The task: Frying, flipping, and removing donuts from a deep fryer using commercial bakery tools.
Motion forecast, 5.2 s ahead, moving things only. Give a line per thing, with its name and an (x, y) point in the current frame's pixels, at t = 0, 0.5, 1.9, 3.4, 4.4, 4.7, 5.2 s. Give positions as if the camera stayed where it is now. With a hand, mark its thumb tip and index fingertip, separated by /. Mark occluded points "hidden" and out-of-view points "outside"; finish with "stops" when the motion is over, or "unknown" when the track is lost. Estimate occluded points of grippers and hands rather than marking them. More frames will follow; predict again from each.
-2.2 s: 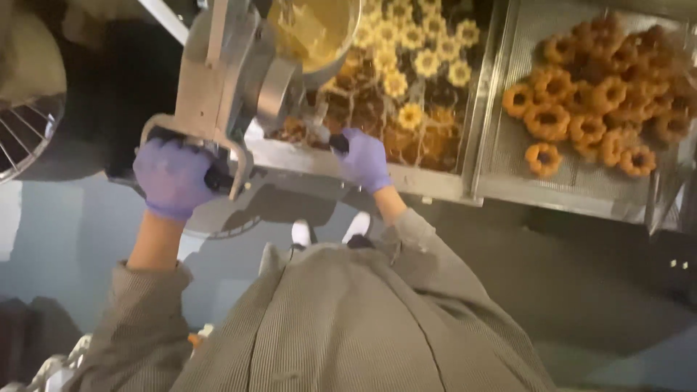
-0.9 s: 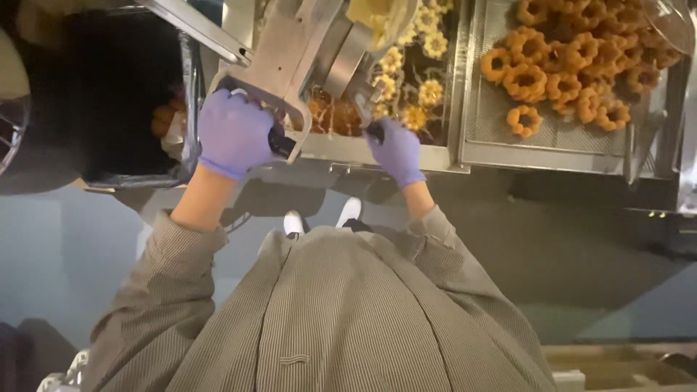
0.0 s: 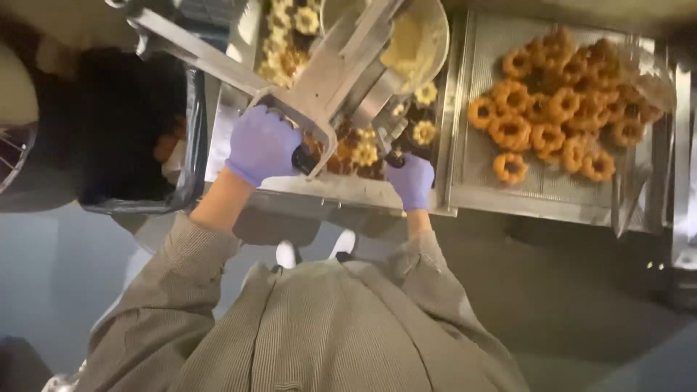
metal donut depositor with hopper and crank: (372, 54) (367, 45) (446, 70) (493, 127) (385, 103) (366, 27) (358, 28)
left hand: (299, 140)/(286, 134) (304, 138)/(293, 124) (322, 98)/(318, 84) (367, 120)/(369, 106) (311, 226)/(302, 226) (290, 115)/(280, 109) (282, 100)/(270, 84)
right hand: (394, 144)/(402, 143) (390, 134)/(399, 130) (412, 176)/(419, 176) (405, 208)/(411, 215) (414, 190)/(420, 202) (391, 119)/(403, 121) (375, 123)/(386, 122)

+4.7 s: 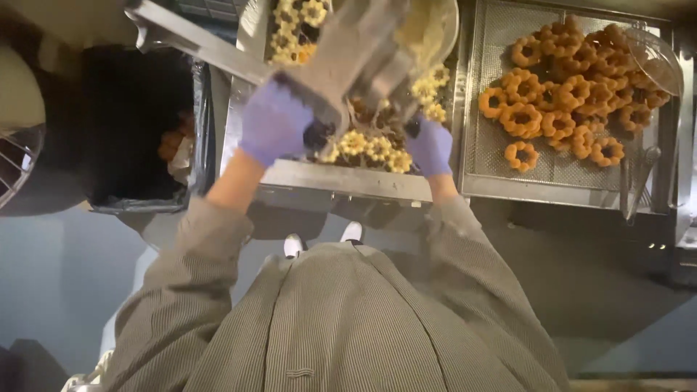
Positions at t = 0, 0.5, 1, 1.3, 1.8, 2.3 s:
metal donut depositor with hopper and crank: (387, 38) (379, 37) (411, 76) (418, 94) (428, 83) (396, 96)
left hand: (309, 122)/(300, 116) (302, 107)/(291, 91) (311, 150)/(304, 138) (310, 151)/(303, 140) (341, 138)/(333, 122) (299, 174)/(293, 166)
right hand: (404, 128)/(416, 130) (389, 131)/(400, 130) (497, 164)/(513, 166) (491, 167)/(493, 174) (383, 210)/(390, 205) (522, 132)/(533, 137)

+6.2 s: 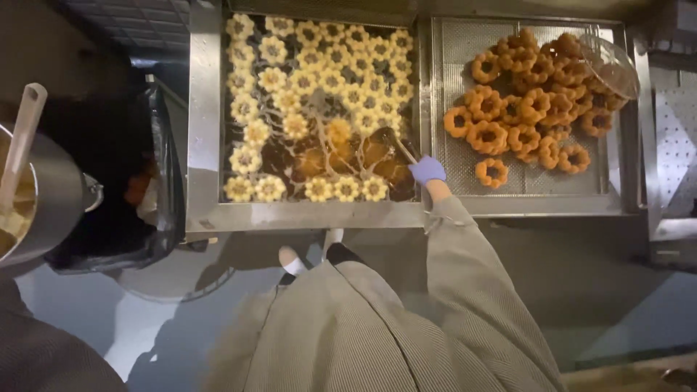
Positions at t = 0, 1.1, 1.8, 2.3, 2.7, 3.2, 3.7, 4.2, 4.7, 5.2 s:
metal tongs: (404, 150) (398, 68) (411, 31) (377, 63) (366, 48) (345, 81) (345, 60) (333, 56) (329, 30) (320, 36)
right hand: (411, 167)/(426, 165) (405, 80)/(414, 81) (412, 50)/(428, 54) (391, 77)/(399, 82) (373, 68)/(383, 60) (360, 90)/(372, 88) (353, 77)/(354, 64) (350, 59)/(357, 54) (344, 47)/(347, 28) (337, 56)/(345, 51)

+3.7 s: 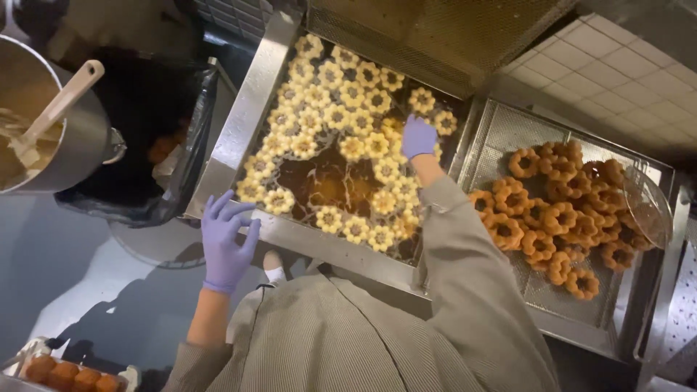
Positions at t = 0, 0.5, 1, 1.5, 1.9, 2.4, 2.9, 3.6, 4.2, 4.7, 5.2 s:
metal tongs: (407, 115) (398, 107) (406, 86) (395, 88) (352, 115) (343, 81) (349, 76) (337, 58) (323, 69) (330, 102) (324, 86)
left hand: (257, 220)/(252, 224) (233, 232)/(230, 236) (226, 231)/(225, 235) (226, 232)/(226, 235) (228, 230)/(224, 233) (216, 236)/(217, 237) (212, 230)/(213, 230) (208, 228)/(207, 238) (209, 225)/(209, 237) (212, 224)/(211, 234) (201, 231)/(205, 231)
right hand: (408, 132)/(413, 120) (411, 114)/(419, 112) (411, 103)/(420, 87) (402, 109)/(410, 106) (365, 119)/(373, 115) (349, 95)/(357, 90) (361, 82)/(369, 81) (347, 70)/(351, 61) (339, 85)/(340, 77) (344, 122)/(358, 111) (341, 108)/(344, 95)

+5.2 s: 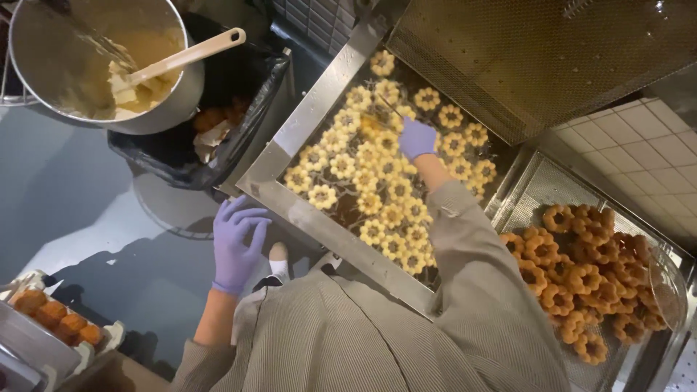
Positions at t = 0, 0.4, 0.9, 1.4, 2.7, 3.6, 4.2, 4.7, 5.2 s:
metal tongs: (391, 109) (386, 115) (355, 135) (347, 172) (386, 191) (383, 208) (357, 195) (327, 181) (315, 189)
pale flower-shaped donut: (314, 158) (314, 158) (314, 158) (314, 158) (314, 158) (314, 158) (314, 158) (309, 165) (332, 145)
pale flower-shaped donut: hidden hidden hidden hidden (342, 201) (342, 201) (336, 181) (351, 175) (351, 175)
left hand: (263, 223)/(266, 224) (243, 226)/(246, 225) (245, 224)/(247, 220) (255, 223)/(258, 219) (268, 221)/(271, 218) (272, 220)/(278, 217) (256, 217)/(261, 213) (233, 215)/(238, 211) (234, 213)/(237, 209)
right hand: (401, 133)/(407, 122) (392, 136)/(404, 129) (360, 155)/(373, 149) (357, 192)/(368, 184) (392, 207)/(408, 203) (392, 232)/(401, 221) (370, 217)/(379, 204) (347, 199)/(351, 182) (340, 205)/(336, 193)

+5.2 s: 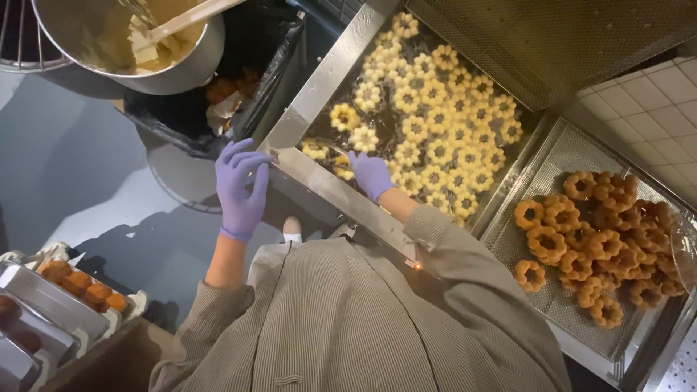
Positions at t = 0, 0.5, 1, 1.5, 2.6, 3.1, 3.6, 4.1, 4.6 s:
metal tongs: (334, 149) (378, 171) (409, 197) (418, 203) (453, 165) (473, 176) (485, 201) (456, 240) (470, 249)
pale flower-shaped donut: (314, 149) (328, 130) stops
pale flower-shaped donut: (344, 168) (358, 166) (380, 160) (380, 160) (380, 160) (380, 160) hidden hidden hidden
left hand: (264, 166)/(268, 162) (276, 162)/(281, 158) (306, 165)/(313, 161) (320, 162)/(326, 159) (341, 153)/(349, 150) (342, 154)/(350, 150) (352, 158)/(360, 154) (368, 167)/(376, 165) (371, 176)/(380, 173)
right hand: (361, 165)/(357, 153) (395, 197)/(395, 180) (403, 217)/(418, 201) (416, 228)/(433, 216) (447, 190)/(456, 189) (464, 198)/(476, 199) (476, 221)/(483, 223) (459, 259)/(469, 263) (471, 273)/(479, 271)

